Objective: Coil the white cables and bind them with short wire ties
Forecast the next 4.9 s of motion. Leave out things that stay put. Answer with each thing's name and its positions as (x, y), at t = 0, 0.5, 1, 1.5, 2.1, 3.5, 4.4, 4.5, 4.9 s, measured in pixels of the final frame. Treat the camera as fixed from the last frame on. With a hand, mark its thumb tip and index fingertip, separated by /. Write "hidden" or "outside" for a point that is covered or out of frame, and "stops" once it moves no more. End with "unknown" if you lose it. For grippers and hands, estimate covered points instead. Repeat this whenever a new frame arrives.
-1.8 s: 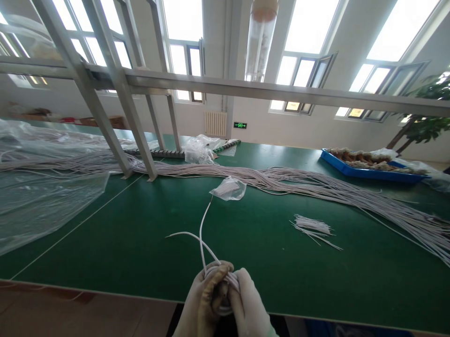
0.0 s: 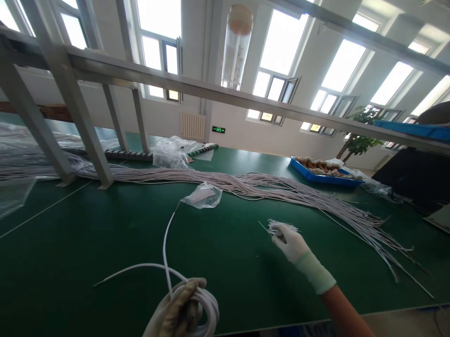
coiled white cable: hidden (202, 330) (204, 325) (202, 309) (202, 312) (198, 329) (197, 329) (198, 330) (193, 332)
short white wire tie: (266, 229) (220, 297) (211, 329) (195, 327) (194, 319) (205, 294) (206, 298) (210, 296) (206, 299)
right hand: (276, 240)/(270, 236) (231, 287)/(226, 298) (224, 312)/(210, 285) (206, 325)/(213, 267) (200, 319)/(212, 267) (212, 298)/(204, 292) (209, 288)/(202, 292) (219, 275)/(209, 282) (216, 306)/(208, 304)

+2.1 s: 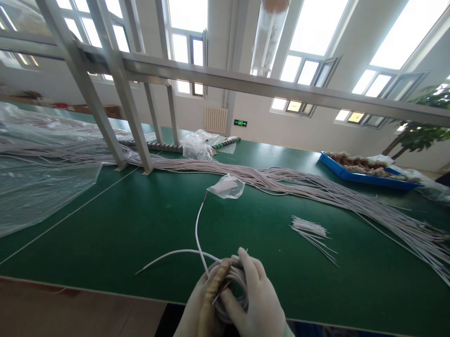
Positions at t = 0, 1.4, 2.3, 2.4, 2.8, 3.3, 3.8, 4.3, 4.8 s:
coiled white cable: (229, 287) (226, 299) (225, 299) (226, 300) (223, 301) (223, 304) (232, 293) (229, 301) (231, 304)
short white wire tie: (221, 291) (232, 273) (233, 276) (237, 275) (233, 276) (235, 290) (244, 282) (243, 286) (243, 288)
left hand: (226, 287)/(228, 264) (230, 267)/(229, 284) (234, 284)/(232, 275) (233, 285)/(232, 276) (223, 286)/(228, 281) (231, 291)/(235, 269) (250, 286)/(243, 278) (235, 280)/(239, 270) (249, 292)/(244, 268)
right hand: (226, 292)/(237, 251) (238, 276)/(231, 270) (236, 267)/(230, 270) (245, 258)/(235, 262) (241, 285)/(235, 281) (242, 272)/(242, 275) (243, 283)/(250, 293) (259, 308)/(240, 282) (245, 286)/(252, 297)

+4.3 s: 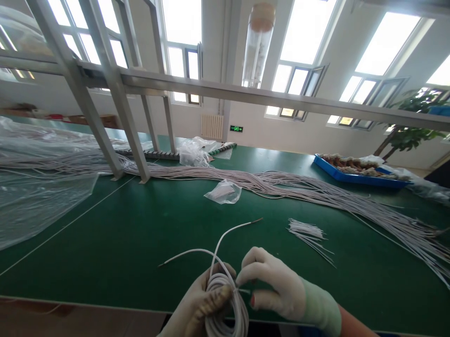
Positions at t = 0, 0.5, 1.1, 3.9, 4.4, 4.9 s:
coiled white cable: (226, 305) (228, 309) (232, 300) hidden (221, 210) (221, 223)
short white wire tie: (240, 289) (241, 293) (241, 283) hidden (230, 207) (228, 234)
left hand: (231, 283)/(236, 274) (246, 295)/(241, 272) (242, 283)/(239, 264) unknown
right hand: (254, 310)/(237, 286) (243, 290)/(250, 300) (244, 286)/(241, 284) unknown

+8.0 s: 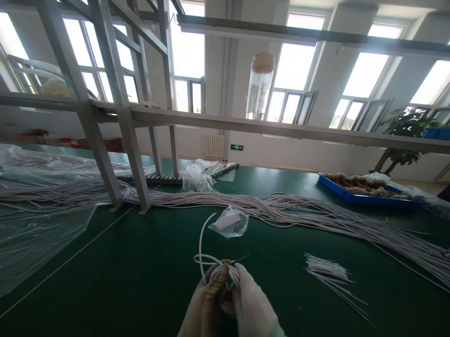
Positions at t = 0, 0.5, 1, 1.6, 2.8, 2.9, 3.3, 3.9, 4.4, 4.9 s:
coiled white cable: (226, 286) (230, 294) (242, 285) (242, 293) (241, 286) (244, 288) (244, 285) (242, 283) (244, 291) (249, 296)
short white wire tie: hidden hidden hidden hidden hidden hidden hidden (331, 277) (264, 279) (245, 291)
left hand: (225, 278)/(222, 269) (225, 295)/(219, 274) (216, 276)/(213, 267) (244, 273)/(248, 266) (244, 263)/(245, 268) (243, 261)/(245, 268) (242, 255)/(244, 267) (240, 254)/(243, 265) (240, 256)/(252, 268) (243, 259)/(255, 268)
right hand: (232, 288)/(230, 269) (233, 284)/(227, 283) (250, 278)/(241, 270) (248, 285)/(249, 258) (250, 268)/(243, 265) (252, 269)/(247, 263) (349, 301)/(345, 298) (338, 284)/(335, 286) (279, 279)/(270, 282) (258, 276)/(253, 281)

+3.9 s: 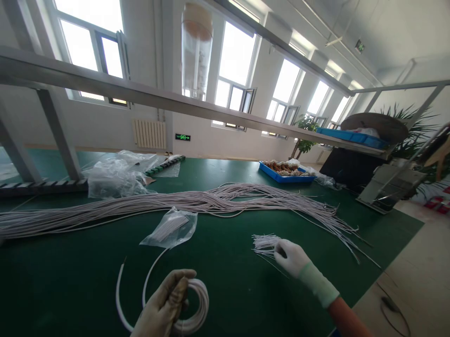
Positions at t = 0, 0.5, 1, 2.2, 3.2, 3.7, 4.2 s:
coiled white cable: (189, 304) (189, 320) (194, 326) (188, 312) (192, 322) (189, 320) (189, 324)
short white wire tie: (273, 251) (216, 283) (192, 315) (187, 312) (195, 285) (196, 288) (199, 284)
left hand: (184, 270)/(191, 278) (182, 277)/(201, 280) (184, 283)/(204, 279) (183, 280)/(194, 273) (192, 283)/(196, 292) (201, 292)/(197, 293) (195, 301)/(194, 294)
right hand: (277, 255)/(276, 258) (231, 276)/(223, 284) (207, 288)/(202, 297) (187, 316)/(187, 270) (194, 288)/(201, 294) (200, 282)/(204, 289) (204, 285)/(196, 274)

